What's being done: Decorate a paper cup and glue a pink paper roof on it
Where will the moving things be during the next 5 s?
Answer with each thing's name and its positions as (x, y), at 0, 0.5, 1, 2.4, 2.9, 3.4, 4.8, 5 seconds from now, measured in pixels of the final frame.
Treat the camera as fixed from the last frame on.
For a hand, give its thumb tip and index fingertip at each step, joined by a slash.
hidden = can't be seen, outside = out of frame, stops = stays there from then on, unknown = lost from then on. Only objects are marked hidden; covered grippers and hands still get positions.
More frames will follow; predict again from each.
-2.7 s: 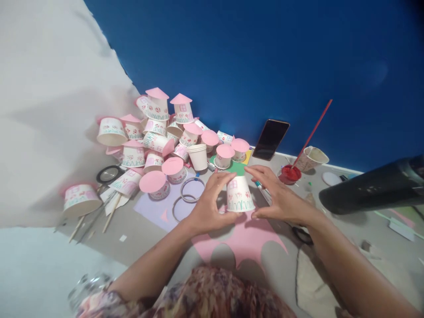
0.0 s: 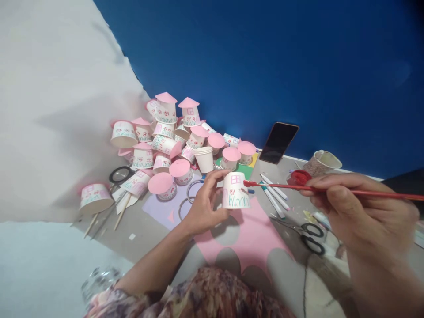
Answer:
white paper cup with drawn windows, flowers and grass: (235, 191) (238, 193) (238, 195) (241, 199) (239, 201) (239, 201) (238, 202) (240, 197)
long red paintbrush: (338, 191) (343, 198) hidden (350, 201) (345, 202) (337, 204) (347, 202) (394, 173)
left hand: (237, 209)/(231, 175) (238, 211)/(232, 176) (237, 215)/(233, 177) (239, 221)/(236, 180) (237, 221)/(238, 181) (238, 222)/(238, 183) (236, 220)/(239, 184) (235, 215)/(235, 180)

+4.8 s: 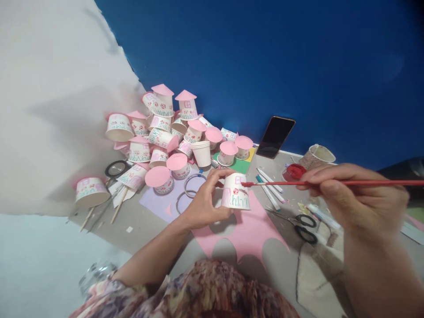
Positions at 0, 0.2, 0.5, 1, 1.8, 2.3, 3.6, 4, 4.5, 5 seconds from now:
white paper cup with drawn windows, flowers and grass: (235, 192) (237, 187) (236, 182) (241, 182) (245, 187) (243, 183) (260, 208) (258, 220) stops
long red paintbrush: (338, 184) (383, 158) (375, 123) (333, 137) (327, 134) stops
white marker with green end: (269, 194) (269, 194) (269, 194) (269, 194) (269, 194) (270, 192) (284, 181) (274, 204) (295, 244) (319, 204)
green marker cap: (259, 179) (259, 179) (259, 179) (259, 179) (259, 179) (260, 177) (274, 164) (252, 197) (257, 234) (230, 203)
left hand: (233, 210)/(236, 175) (232, 205)/(232, 171) (235, 197)/(228, 167) (240, 198)/(231, 169) (237, 195)/(240, 173) (237, 191)/(238, 172) (249, 220)/(264, 207) (250, 208)/(250, 186) (260, 238)/(243, 235) (235, 213)/(240, 205)
right hand: (319, 180)/(314, 184) (376, 148)/(357, 158) (345, 132)/(344, 143) (311, 148)/(315, 152) (326, 191)/(322, 197) (291, 199)/(288, 201) (290, 191)/(286, 181) (285, 209)/(280, 208) (294, 243)/(277, 256) (316, 198)/(305, 198)

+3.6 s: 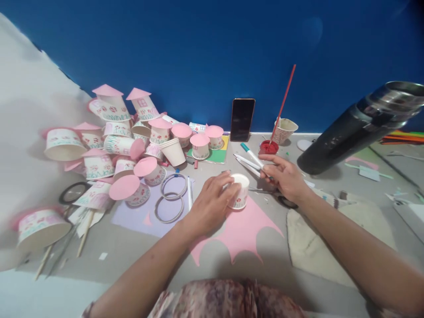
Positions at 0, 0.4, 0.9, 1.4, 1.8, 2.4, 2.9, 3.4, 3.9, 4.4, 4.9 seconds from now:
white paper cup with drawn windows, flowers and grass: (238, 191) (235, 202) (235, 202) (235, 202) (238, 190) (216, 177) (215, 179) (216, 183) stops
white marker with green end: (256, 160) (249, 183) (272, 213) (286, 170) (282, 167) (277, 159) (261, 168) (257, 171) stops
green marker cap: (244, 147) (228, 182) (236, 215) (209, 196) hidden hidden hidden (209, 192) stops
left hand: (232, 206)/(240, 189) (222, 192)/(219, 170) (235, 218)/(224, 222) (215, 204)/(217, 194) (227, 203)/(235, 175) (213, 190)/(211, 160) (211, 194)/(212, 163) (214, 197)/(216, 166) stops
right hand: (262, 167)/(258, 160) (259, 184)/(256, 185) (265, 211)/(255, 230) (279, 163)/(274, 168) (277, 158)/(267, 166) (255, 162)/(254, 167) (243, 170)/(242, 175) (238, 173)/(239, 180) stops

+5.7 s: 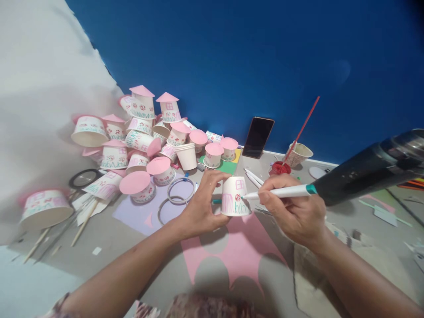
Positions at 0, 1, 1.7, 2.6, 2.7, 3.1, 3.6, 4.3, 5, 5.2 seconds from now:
white marker with green end: (280, 193) (293, 186) (288, 187) (292, 189) (293, 189) (294, 189) (292, 187) (294, 186) stops
left hand: (227, 210)/(235, 179) (226, 211)/(234, 179) (230, 213)/(236, 180) (231, 213)/(234, 179) (232, 213)/(234, 179) (235, 214)/(235, 179) (238, 217)/(235, 179) (239, 219)/(238, 180) stops
right hand: (262, 190)/(263, 199) (271, 183)/(272, 190) (270, 185)/(271, 195) (272, 187)/(273, 197) (273, 186)/(274, 196) (272, 186)/(274, 196) (273, 185)/(275, 195) (275, 183)/(276, 193) (276, 186)/(276, 198) (274, 186)/(274, 197)

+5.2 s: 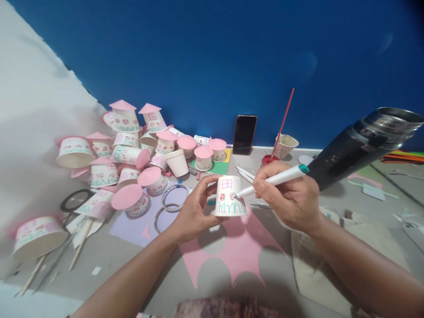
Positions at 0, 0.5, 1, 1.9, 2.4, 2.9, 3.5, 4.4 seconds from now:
white marker with green end: (272, 180) (279, 175) (279, 176) (278, 176) (280, 176) (279, 176) (277, 178) (279, 180)
right hand: (253, 181)/(255, 191) (261, 176)/(263, 185) (259, 177)/(262, 187) (260, 176)/(262, 187) (261, 176)/(263, 187) (260, 175)/(262, 185) (259, 177)/(261, 188) (258, 179)/(260, 190)

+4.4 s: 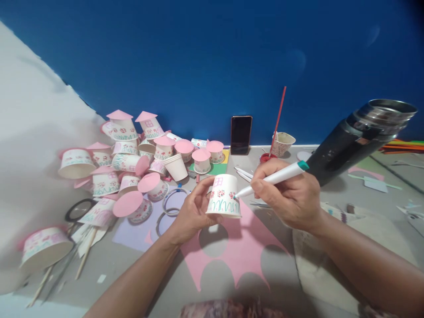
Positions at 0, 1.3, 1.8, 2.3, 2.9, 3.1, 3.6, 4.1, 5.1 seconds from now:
white marker with green end: (272, 179) (242, 181) (266, 182) (255, 184) (251, 186) (251, 187) (261, 177) (254, 184) (259, 179)
left hand: (226, 220)/(219, 178) (223, 224)/(211, 170) (220, 211)/(211, 173) (222, 215)/(215, 177) (222, 215)/(216, 178) (223, 216)/(216, 178) (215, 213)/(218, 177) (215, 214)/(218, 179) (216, 215)/(220, 180)
right hand: (251, 180)/(254, 190) (228, 211)/(226, 174) (246, 188)/(238, 180) (239, 188)/(237, 193) (235, 191)/(234, 196) (235, 190)/(234, 198) (246, 181)/(246, 184) (239, 189)/(239, 195) (242, 183)/(244, 189)

